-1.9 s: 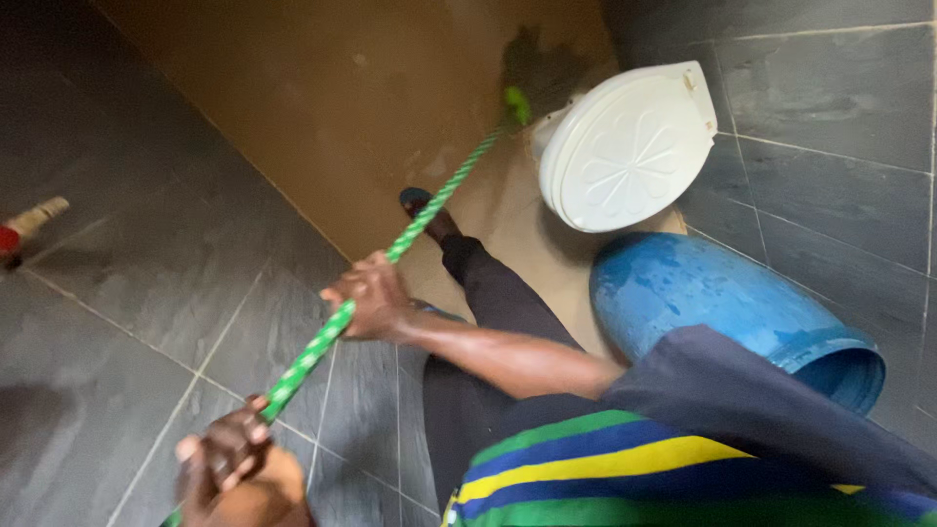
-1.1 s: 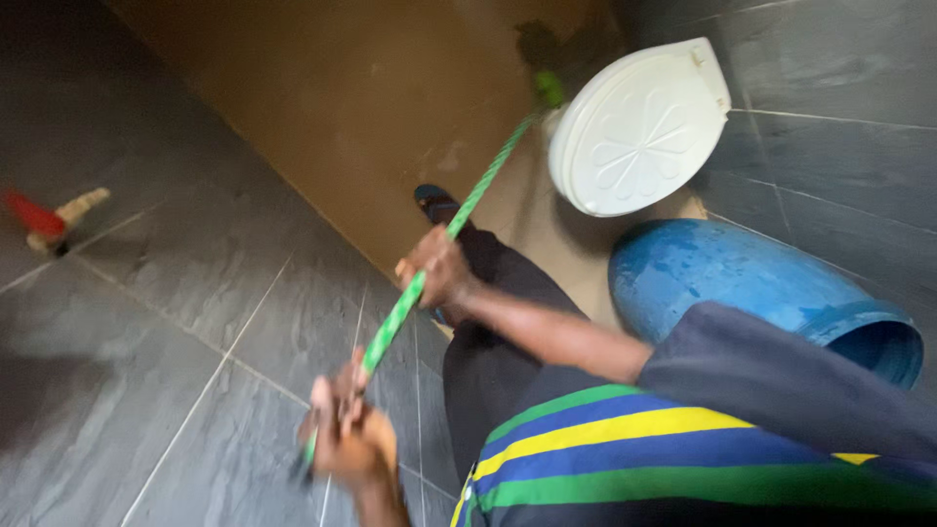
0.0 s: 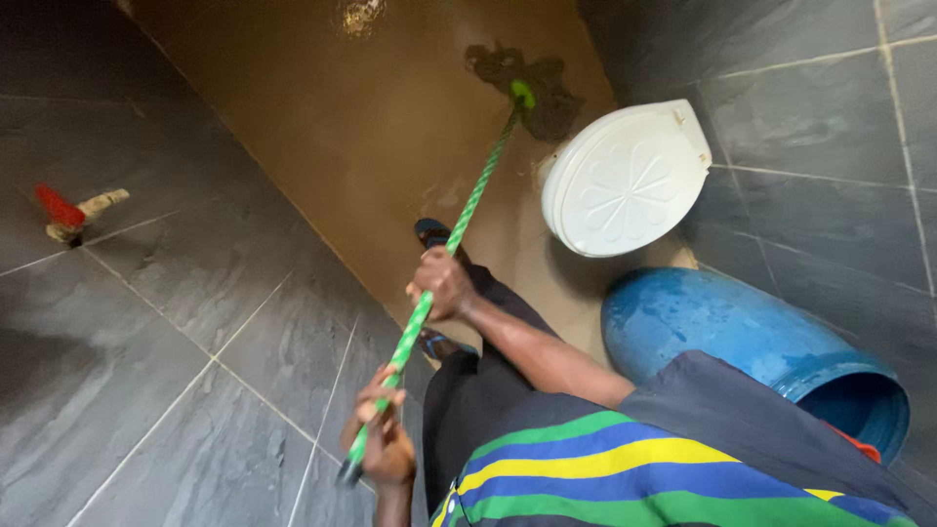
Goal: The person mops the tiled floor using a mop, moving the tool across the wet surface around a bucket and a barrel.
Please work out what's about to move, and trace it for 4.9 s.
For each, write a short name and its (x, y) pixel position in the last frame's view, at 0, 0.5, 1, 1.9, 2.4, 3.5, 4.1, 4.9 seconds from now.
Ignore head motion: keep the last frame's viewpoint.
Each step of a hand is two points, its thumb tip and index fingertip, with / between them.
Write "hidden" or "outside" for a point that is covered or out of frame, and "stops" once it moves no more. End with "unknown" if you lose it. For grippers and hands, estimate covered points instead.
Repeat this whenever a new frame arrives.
green-handled string mop: (474, 198) (482, 184) (511, 150) (499, 241) (592, 296) (550, 369) (534, 421) (511, 469)
left hand: (372, 405)/(398, 400) (399, 379)/(417, 359) (459, 306)/(470, 291) (484, 383)/(481, 360) (590, 435)/(588, 394) (603, 524)/(586, 498) outside outside
right hand: (417, 292)/(427, 293) (427, 263)/(441, 267) (464, 207)/(478, 212) (459, 290)/(464, 284) (608, 379)/(597, 362) (639, 436)/(621, 402) (625, 469)/(605, 441) (593, 519)/(594, 512)

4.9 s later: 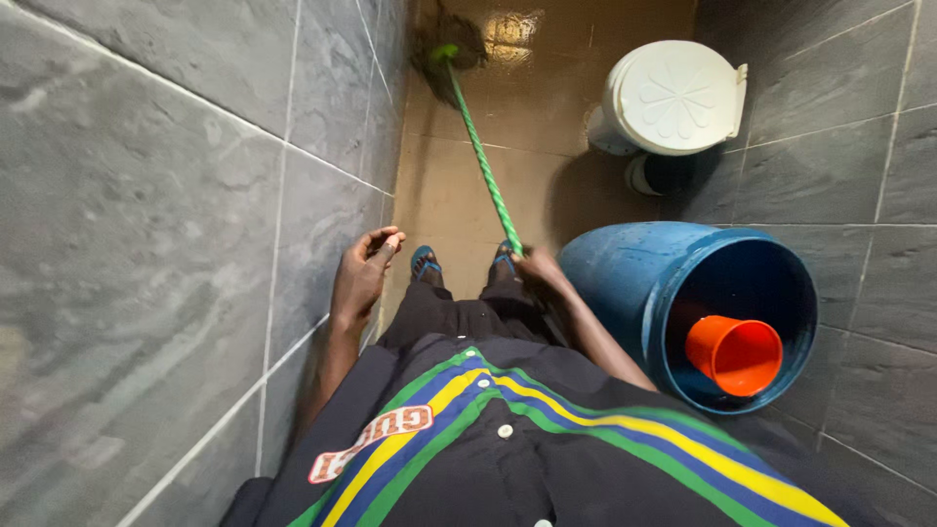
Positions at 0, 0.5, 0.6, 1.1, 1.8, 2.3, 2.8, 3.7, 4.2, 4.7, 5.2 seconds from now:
green-handled string mop: (479, 151) (513, 179) (518, 191) (495, 167) (499, 163) (533, 176) (565, 200) (569, 211) (581, 224) (575, 193) (588, 261)
left hand: (396, 239)/(399, 231) (457, 245)/(458, 237) (458, 249)/(459, 240) (487, 265)/(483, 255) (467, 246)/(461, 235) (460, 237)/(453, 227) (416, 251)/(414, 240) (436, 262)/(431, 254) (460, 247)/(458, 231) (523, 293)/(521, 274) (474, 297)/(473, 282)
right hand: (510, 252)/(511, 260) (588, 292)/(585, 285) (602, 303)/(597, 296) (545, 264)/(547, 266) (544, 250)/(537, 261) (552, 266)/(543, 275) (619, 318)/(602, 320) (590, 318)/(587, 332) (617, 339)/(613, 321) (567, 280)/(563, 279) (594, 403)/(597, 385)

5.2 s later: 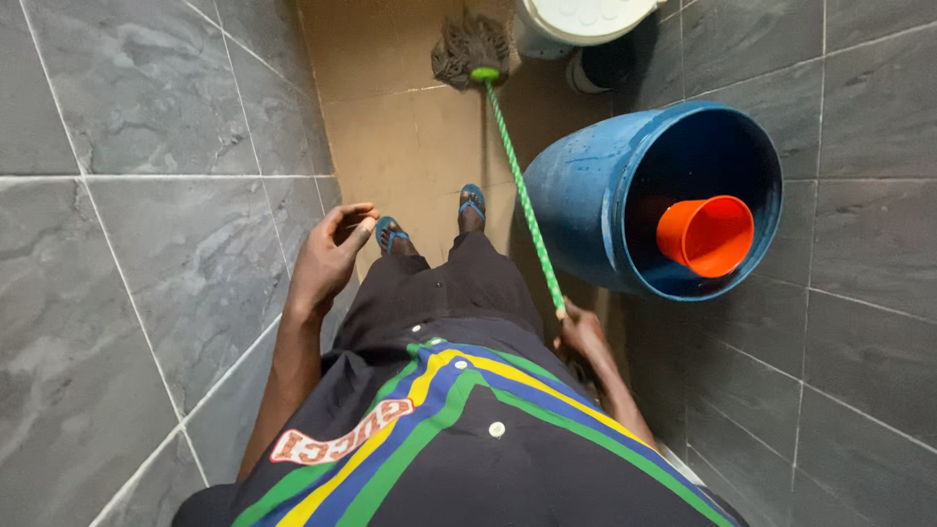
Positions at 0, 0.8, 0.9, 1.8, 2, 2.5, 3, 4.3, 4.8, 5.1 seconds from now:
green-handled string mop: (514, 164) (542, 170) (533, 143) (474, 121) (418, 93) (430, 134) (371, 78) (369, 51) (426, 66) (362, 27)
left hand: (374, 221)/(374, 208) (443, 206)/(437, 198) (447, 190)/(441, 182) (441, 177)/(433, 174) (433, 168)/(426, 163) (421, 151)/(418, 148) (353, 134)/(351, 129) (431, 138)/(415, 123) (388, 176)/(378, 166) (377, 135)/(366, 123)
right hand: (558, 305)/(559, 288) (623, 308)/(622, 287) (609, 268)/(608, 253) (611, 222)/(597, 200) (520, 192)/(512, 176) (566, 232)/(553, 208) (478, 137)/(482, 136) (426, 114)/(429, 127) (519, 141)/(515, 153) (426, 107)/(426, 117)

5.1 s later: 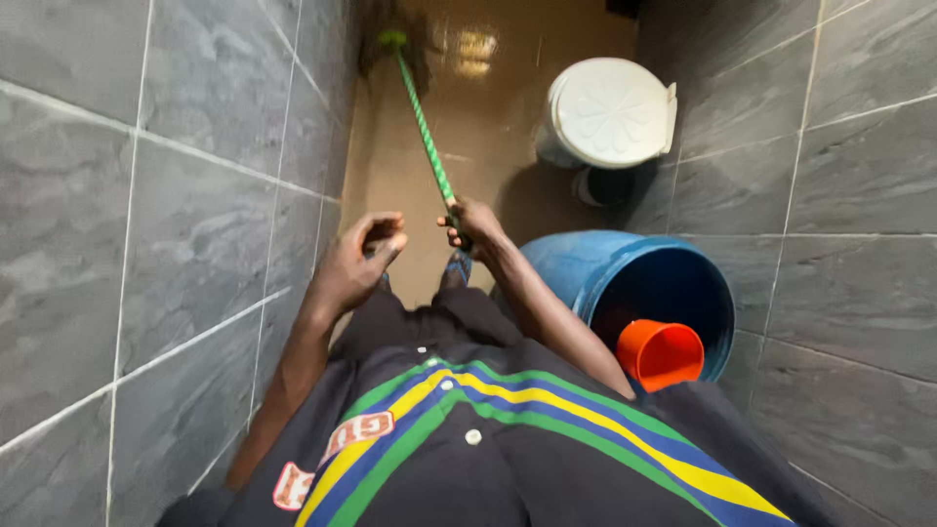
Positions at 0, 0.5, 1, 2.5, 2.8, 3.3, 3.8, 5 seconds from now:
green-handled string mop: (423, 127) (431, 171) (453, 134) (477, 50) (491, 69) (547, 51) (547, 11) (524, 66)
left hand: (398, 240)/(394, 222) (369, 263)/(367, 249) (411, 223)/(406, 211) (338, 96)/(342, 89) (357, 97)/(357, 94) (427, 67)/(426, 64) (506, 38)/(499, 33) outside
right hand: (454, 208)/(451, 216) (484, 255)/(476, 261) (507, 228)/(500, 234) (549, 168)/(557, 155) (533, 167)/(525, 166) (588, 173)/(584, 199) (573, 105)/(563, 124) (523, 157)/(515, 163)

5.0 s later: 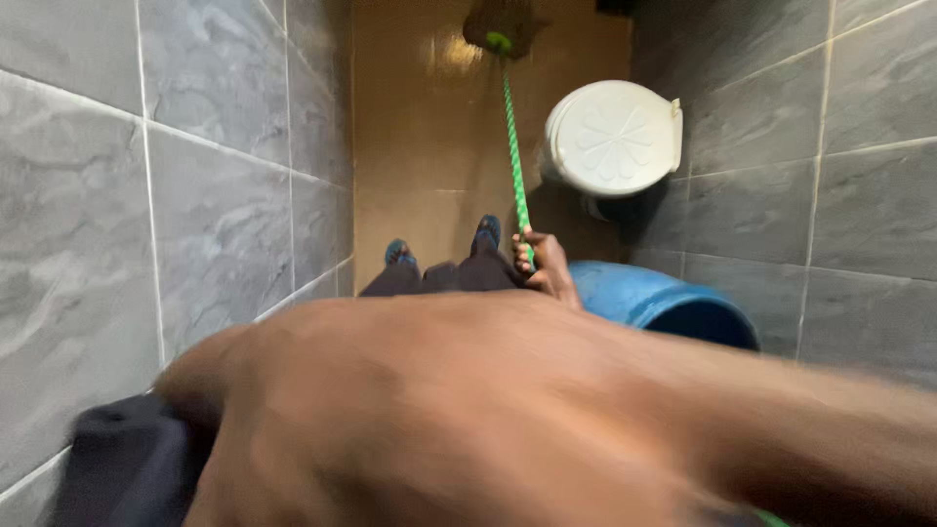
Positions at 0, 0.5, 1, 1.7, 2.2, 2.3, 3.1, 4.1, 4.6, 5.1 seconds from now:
green-handled string mop: (512, 139) (539, 146) (569, 88) (562, 86) (547, 83) (549, 79) (553, 45) outside outside outside
left hand: outside outside outside (506, 184)/(489, 141) (434, 216)/(423, 177) (422, 223)/(413, 184) (440, 138)/(433, 109) (441, 195)/(424, 185) (457, 169)/(443, 160) (442, 182)/(431, 170)
right hand: (523, 229)/(515, 236) (543, 218)/(534, 229) (575, 161)/(563, 171) (550, 170)/(536, 185) (530, 141)/(521, 149) (532, 138)/(524, 144) (537, 114)/(525, 121) outside (603, 36)/(599, 53) outside/(577, 14)

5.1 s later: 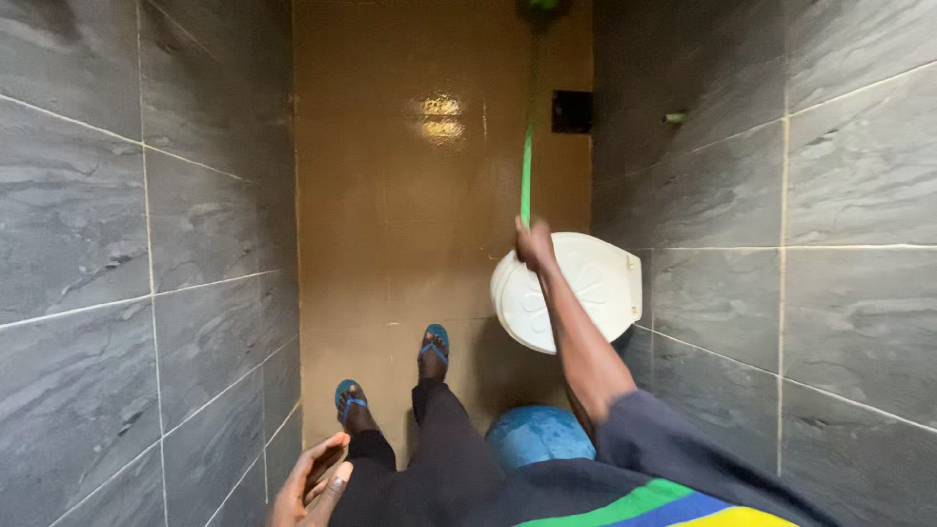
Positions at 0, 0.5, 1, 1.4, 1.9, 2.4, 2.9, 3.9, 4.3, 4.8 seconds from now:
green-handled string mop: (529, 132) (486, 124) (392, 159) (414, 190) (311, 168) (348, 330) (389, 340) (480, 309) (486, 296) (498, 329)
left hand: (343, 469)/(337, 440) (319, 482)/(314, 454) (319, 524)/(311, 496) outside/(293, 525) outside outside outside outside outside/(419, 496) outside/(416, 497)
right hand: (518, 212)/(519, 223) (513, 212)/(515, 207) (423, 263)/(430, 244) (496, 296)/(488, 290) (341, 254)/(349, 229) (403, 422)/(403, 416) (450, 444)/(463, 462) (530, 419)/(524, 423) (513, 391)/(503, 396) (574, 459)/(571, 432)

